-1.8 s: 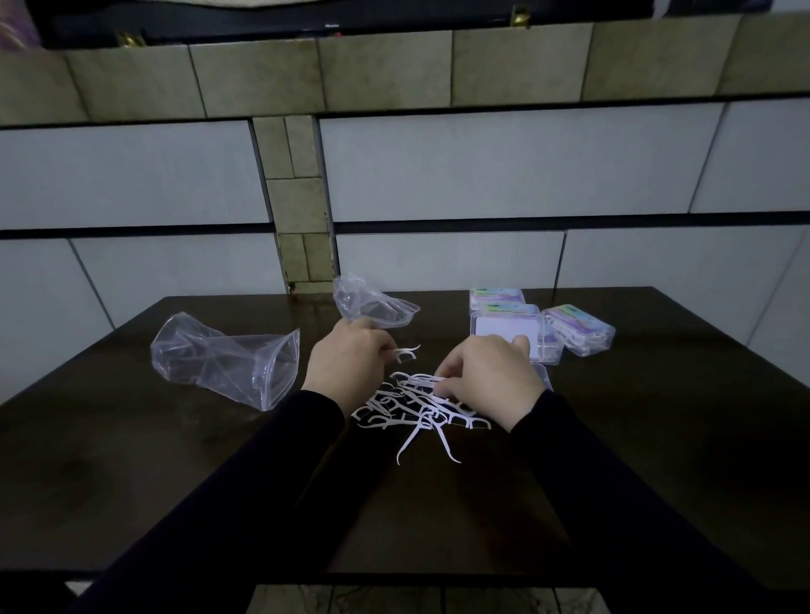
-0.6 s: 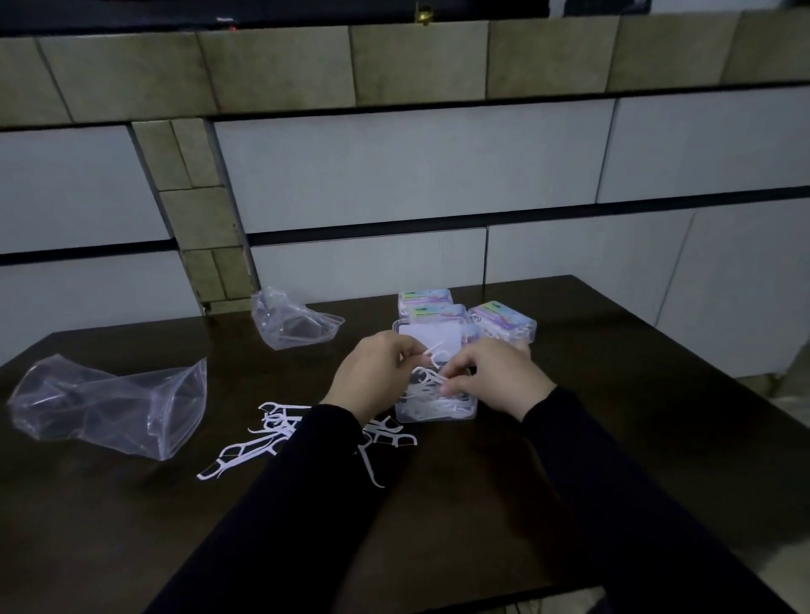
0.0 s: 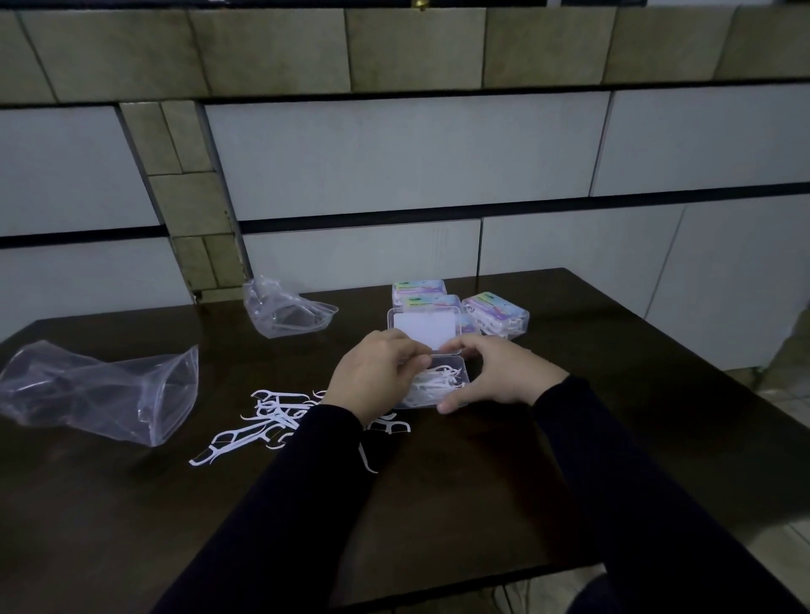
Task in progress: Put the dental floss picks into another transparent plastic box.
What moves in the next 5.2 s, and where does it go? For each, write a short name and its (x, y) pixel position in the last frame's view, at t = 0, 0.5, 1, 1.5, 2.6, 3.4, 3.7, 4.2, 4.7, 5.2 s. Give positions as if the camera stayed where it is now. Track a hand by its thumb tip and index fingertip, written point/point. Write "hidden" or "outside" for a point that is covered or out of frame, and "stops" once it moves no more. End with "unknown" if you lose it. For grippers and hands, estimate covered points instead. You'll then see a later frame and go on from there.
bunch of white floss picks: (377, 427) (377, 427) (377, 427) (377, 427) (335, 420) (346, 384) (355, 374) (404, 352) (429, 343) (423, 353)
left hand: (429, 355)/(432, 350) (394, 370)/(403, 382) (410, 375)/(430, 381) (381, 361)/(400, 356) (318, 412)/(326, 406) (320, 372)/(324, 365) (325, 362)/(329, 355) (385, 334)/(384, 332) (411, 348)/(412, 342) (406, 355)/(403, 345)
right hand: (433, 404)/(437, 348) (430, 402)/(438, 345) (431, 403)/(435, 348) (402, 379)/(417, 326) (363, 413)/(364, 401) (382, 371)/(381, 369) (390, 368)/(388, 366) (421, 348)/(419, 347) (419, 349)/(440, 356) (427, 354)/(428, 343)

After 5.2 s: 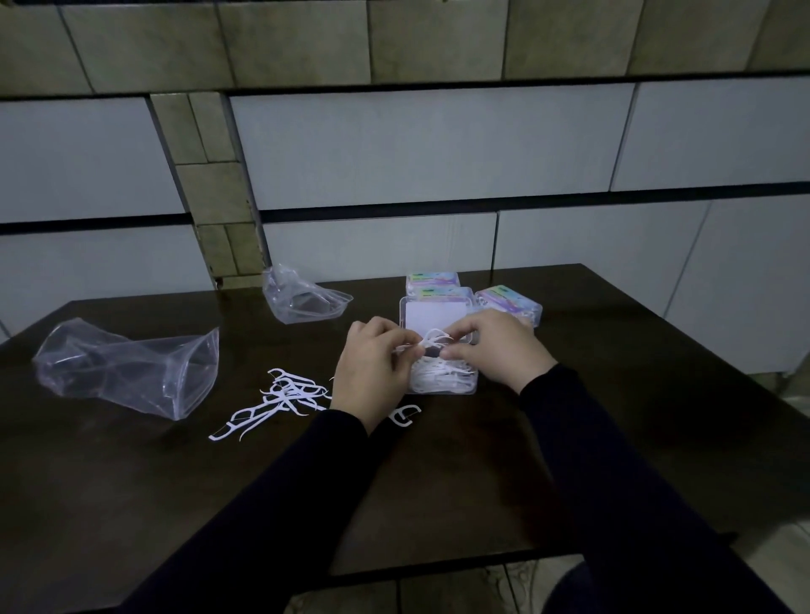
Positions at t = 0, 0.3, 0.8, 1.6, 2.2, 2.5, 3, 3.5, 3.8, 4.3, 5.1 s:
bunch of white floss picks: (434, 341) (438, 353) (453, 363) (449, 356) (450, 365) (450, 365) (450, 365) (450, 365) (450, 365) hidden hidden
bunch of white floss picks: hidden hidden hidden hidden hidden hidden hidden hidden hidden (357, 407) (299, 396)
left hand: (418, 343)/(415, 333) (423, 343)/(419, 334) (431, 356)/(445, 345) (429, 360)/(432, 354) (398, 332)/(403, 321) (419, 331)/(420, 320) (426, 356)/(431, 353) (438, 354)/(445, 344) (433, 354)/(439, 347) (364, 365)/(375, 351) (275, 407)/(296, 380)
right hand: (438, 343)/(440, 332) (440, 366)/(455, 332) (445, 380)/(454, 331) (446, 384)/(452, 334) (447, 384)/(455, 337) (446, 385)/(455, 336) (446, 386)/(454, 336) (447, 386)/(456, 337) (448, 389)/(456, 335) (383, 389)/(384, 363) (316, 399)/(330, 364)

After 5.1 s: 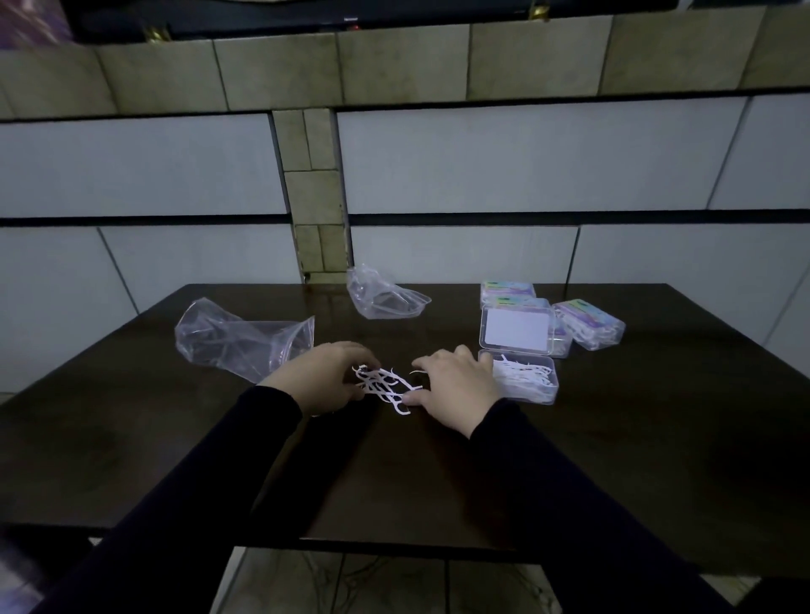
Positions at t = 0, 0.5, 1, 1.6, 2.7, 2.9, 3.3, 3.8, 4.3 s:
bunch of white floss picks: (385, 385) (398, 386) (401, 373) (404, 368) (464, 329) (491, 326) (523, 347) (521, 348) (552, 367)
left hand: (360, 392)/(379, 370) (377, 373)/(382, 370) (381, 363)/(384, 366) (384, 359)/(386, 364) (439, 329)/(443, 333) (474, 330)/(473, 330) (489, 343)/(488, 337) (504, 356)/(495, 329) (465, 348)/(474, 338)
right hand: (399, 389)/(411, 359) (427, 381)/(433, 371) (428, 385)/(425, 384) (429, 396)/(448, 381) (498, 317)/(490, 323) (515, 320)/(509, 326) (527, 328)/(523, 336) (512, 343)/(512, 341) (517, 385)/(534, 338)

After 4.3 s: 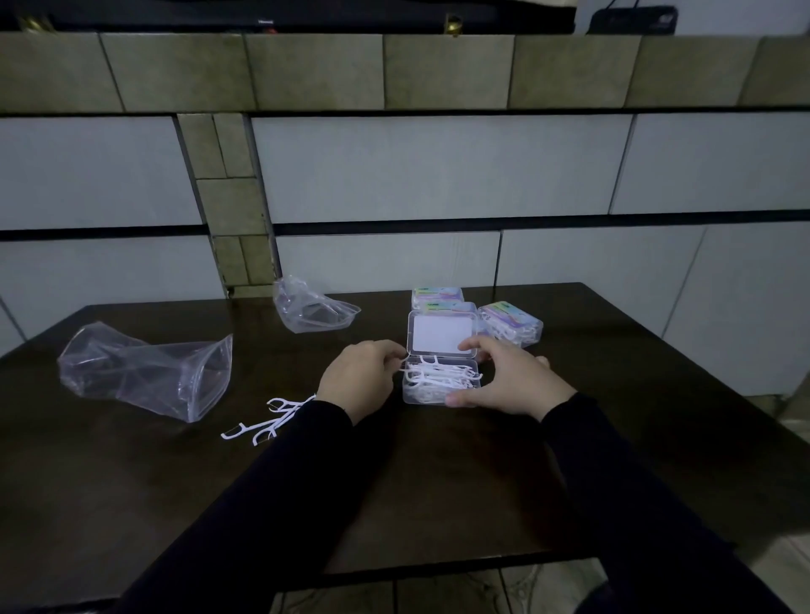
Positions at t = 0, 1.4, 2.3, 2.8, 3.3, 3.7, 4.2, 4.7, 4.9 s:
bunch of white floss picks: (278, 417) (278, 417) (278, 417) (278, 417) (278, 417) (278, 417) (278, 417) (298, 408) (297, 409)
left hand: (392, 357)/(403, 346) (405, 346)/(410, 334) (396, 359)/(399, 362) (447, 367)/(450, 358) (430, 369)/(444, 358) (436, 369)/(442, 357) (393, 359)/(400, 353) (282, 417)/(278, 385) (284, 423)/(284, 396)
right hand: (442, 390)/(458, 343) (443, 394)/(458, 341) (441, 394)/(458, 342) (443, 395)/(456, 342) (441, 397)/(456, 343) (445, 397)/(457, 345) (403, 380)/(415, 334) (316, 402)/(329, 381) (311, 404)/(328, 391)

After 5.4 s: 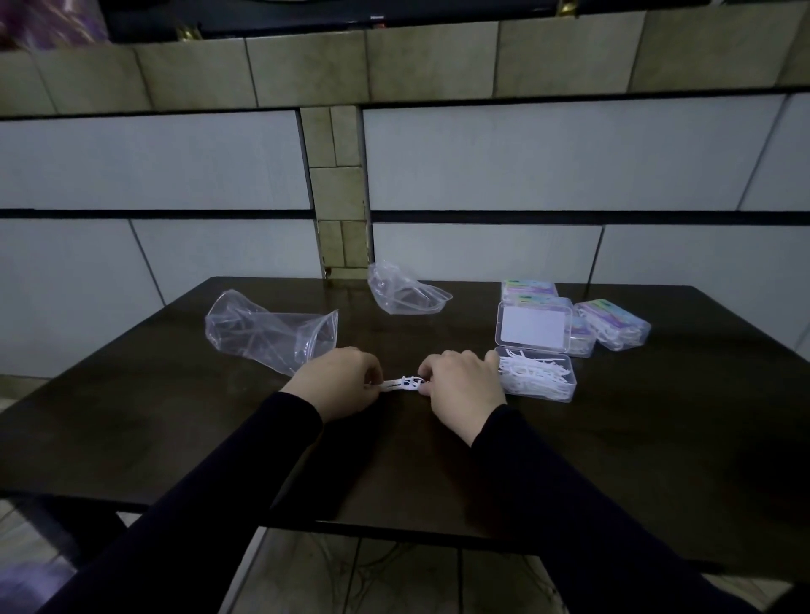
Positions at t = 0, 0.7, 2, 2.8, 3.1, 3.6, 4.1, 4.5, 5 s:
bunch of white floss picks: (402, 384) (405, 380) (523, 353) (532, 361) (531, 366) hidden hidden hidden hidden
white floss pick: hidden hidden (399, 389) (399, 389) (399, 389) (399, 389) (372, 393) (379, 393) (398, 382)
white floss pick: hidden hidden (419, 379) (419, 379) (419, 379) (419, 379) (396, 382) (397, 386) (413, 376)
left hand: (382, 384)/(380, 380) (379, 378)/(375, 377) (522, 349)/(518, 341) (503, 343)/(509, 333) (504, 348)/(507, 336) (429, 359)/(431, 357) (360, 392)/(361, 393) (368, 389)/(363, 393) (384, 379)/(381, 375)
right hand: (418, 375)/(420, 372) (444, 375)/(434, 372) (525, 342)/(523, 347) (560, 350)/(553, 345) (555, 351)/(550, 346) (467, 350)/(460, 342) (404, 373)/(397, 368) (420, 379)/(413, 378) (434, 373)/(431, 367)

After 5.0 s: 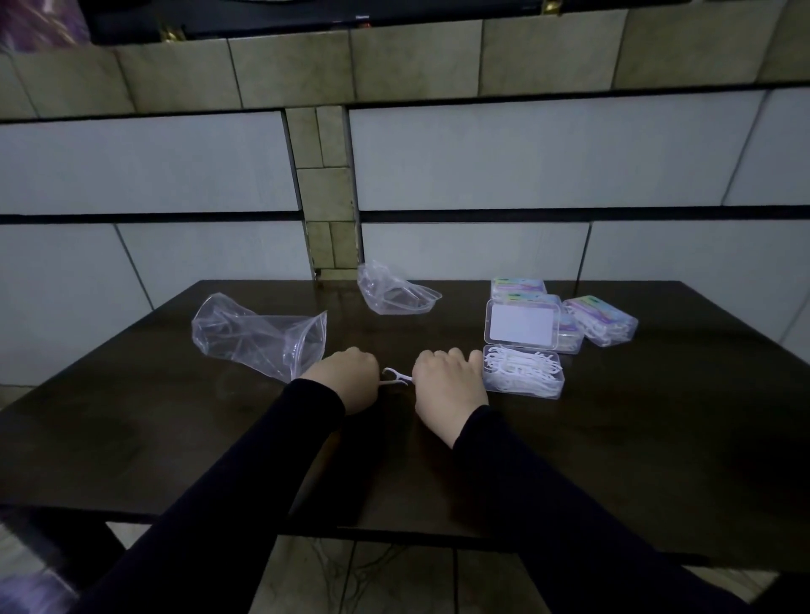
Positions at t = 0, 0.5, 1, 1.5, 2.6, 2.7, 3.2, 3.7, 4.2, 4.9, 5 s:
white floss pick: (386, 382) (454, 346) (516, 351) (517, 361) hidden hidden hidden hidden hidden hidden hidden
white floss pick: (401, 376) (467, 334) (532, 347) (532, 358) hidden hidden hidden hidden hidden hidden hidden
left hand: (374, 379)/(372, 376) (434, 349)/(437, 337) (504, 344)/(512, 342) (497, 333)/(500, 322) (492, 335)/(485, 322) (517, 345)/(490, 328) (524, 386)/(489, 329) (512, 381)/(511, 321) (508, 375)/(505, 347) (518, 386)/(526, 354) (524, 386)/(529, 356)
right hand: (423, 373)/(421, 367) (488, 339)/(475, 326) (546, 336)/(531, 338) (542, 335)/(534, 338) (573, 349)/(562, 342) (571, 350)/(562, 344) (568, 346)/(553, 340) (538, 362)/(544, 318) (534, 370)/(528, 343) (532, 357)/(529, 351) (535, 345)/(532, 341)

